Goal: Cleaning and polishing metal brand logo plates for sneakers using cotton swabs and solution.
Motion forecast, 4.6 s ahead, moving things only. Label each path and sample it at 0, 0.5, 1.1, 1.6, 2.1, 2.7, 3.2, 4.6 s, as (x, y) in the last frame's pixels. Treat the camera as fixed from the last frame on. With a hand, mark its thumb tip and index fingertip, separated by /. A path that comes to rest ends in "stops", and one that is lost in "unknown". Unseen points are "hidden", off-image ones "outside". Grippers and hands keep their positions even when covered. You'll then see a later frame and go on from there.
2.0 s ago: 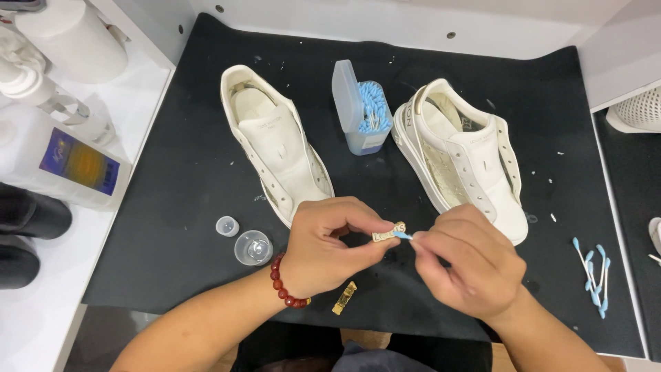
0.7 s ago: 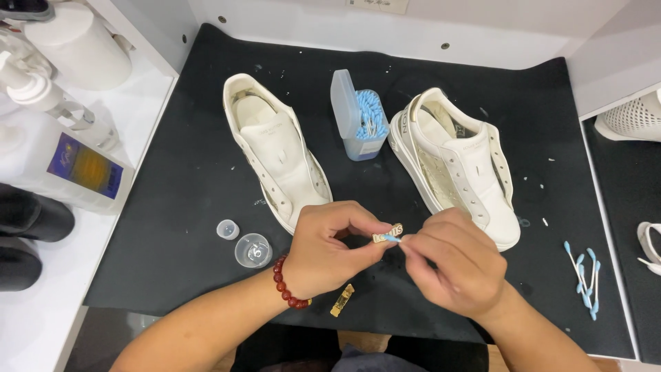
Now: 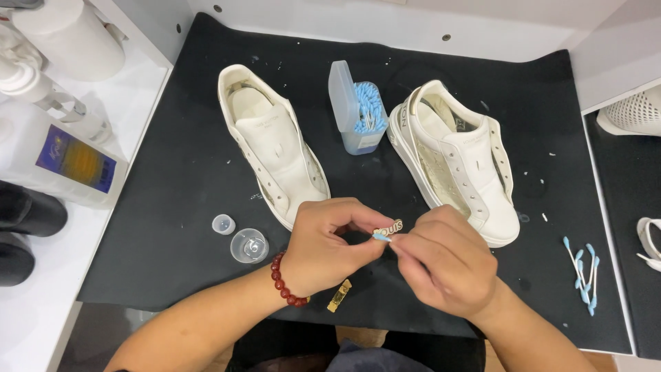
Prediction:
blue-tipped cotton swab: (388, 240) (386, 240) (413, 232) (426, 221) (401, 231) (402, 225) (410, 227) (389, 243)
left hand: (386, 241)/(391, 225) (384, 239)/(389, 224) (385, 239)/(386, 223) (384, 237)/(384, 221) (389, 239)/(387, 223) (386, 234)/(384, 223) (387, 239)/(373, 230) (381, 238)/(366, 223)
right hand: (399, 240)/(405, 233) (398, 243)/(401, 231) (416, 232)/(424, 228) (423, 226)/(431, 223) (405, 231)/(413, 228) (410, 226)/(414, 220) (409, 228)/(418, 226) (398, 237)/(403, 233)

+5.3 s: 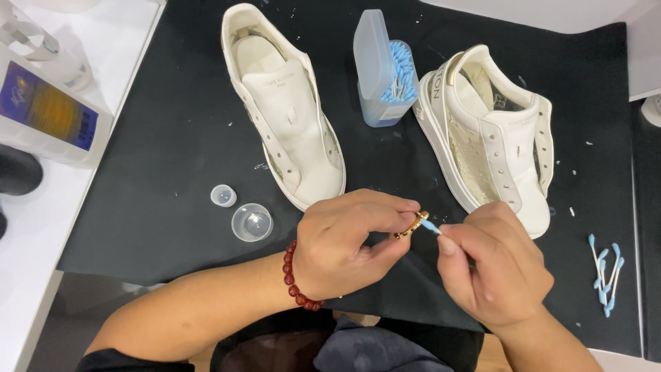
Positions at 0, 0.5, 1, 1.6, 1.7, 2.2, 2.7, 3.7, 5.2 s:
gold metal logo plate: (412, 225) (409, 225) (410, 225) (410, 227) (410, 228) (420, 231) (416, 226) (432, 242) (434, 248)
blue-tipped cotton swab: (438, 232) (431, 237) (408, 247) (446, 232) (452, 239) (462, 243) (456, 250) (451, 245) (445, 253)
left hand: (412, 231)/(400, 218) (407, 228)/(398, 219) (409, 228)/(400, 220) (404, 232)/(409, 213) (408, 235)/(411, 214) (420, 249)/(422, 232) (414, 240)/(424, 222) (424, 254)/(436, 234) (429, 260)/(430, 232)
right hand: (442, 224)/(452, 223) (439, 226)/(449, 226) (422, 240)/(431, 236) (445, 233)/(455, 230) (455, 233)/(464, 230) (460, 237)/(472, 236) (453, 244)/(469, 240) (450, 241)/(465, 239) (446, 256)/(456, 245)

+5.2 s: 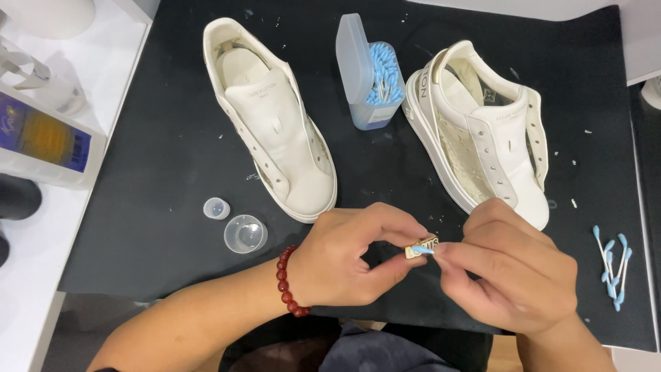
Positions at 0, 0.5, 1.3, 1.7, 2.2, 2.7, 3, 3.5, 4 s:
blue-tipped cotton swab: (431, 251) (436, 249) (459, 245) (455, 242) (452, 260) (442, 257) (439, 258) (440, 256) (431, 255)
left hand: (417, 259)/(415, 231) (416, 259)/(417, 230) (410, 250)/(424, 215) (411, 254)/(424, 226) (408, 253)/(414, 240) (413, 260)/(419, 245) stops
right hand: (432, 254)/(440, 243) (437, 251)/(446, 240) (458, 237)/(473, 233) (455, 235)/(468, 231) (452, 249)/(465, 243) (446, 249)/(458, 243) (443, 250)/(454, 244) (442, 250)/(451, 244) (435, 252)/(443, 245)

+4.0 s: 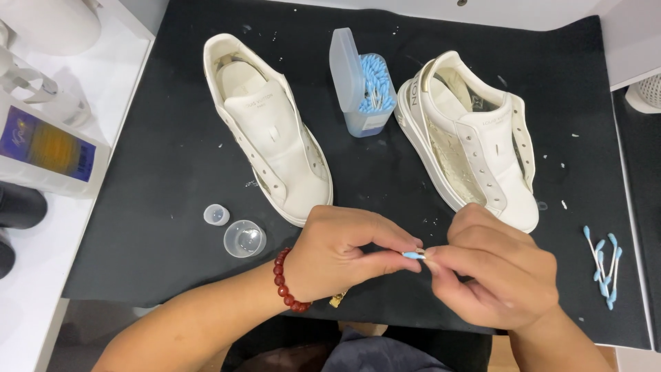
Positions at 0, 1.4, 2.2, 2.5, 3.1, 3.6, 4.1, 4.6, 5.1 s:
gold metal logo plate: (415, 253) (413, 260) (395, 227) (392, 232) (407, 238) (403, 243) stops
blue-tipped cotton swab: (421, 257) (441, 262) (457, 240) (447, 228) (435, 241) (415, 239) (415, 237) (418, 241) (413, 243)
left hand: (411, 269)/(408, 251) (409, 264)/(415, 246) (401, 242)/(410, 223) (393, 220)/(400, 203) (403, 253)/(420, 213) (400, 257)/(419, 219) stops
right hand: (426, 254)/(432, 247) (441, 257)/(448, 249) (449, 239)/(460, 230) (444, 222)/(453, 218) (435, 235)/(442, 226) (420, 236)/(431, 230) (418, 236)/(431, 233) (421, 240)/(431, 233) (422, 244)/(428, 233)

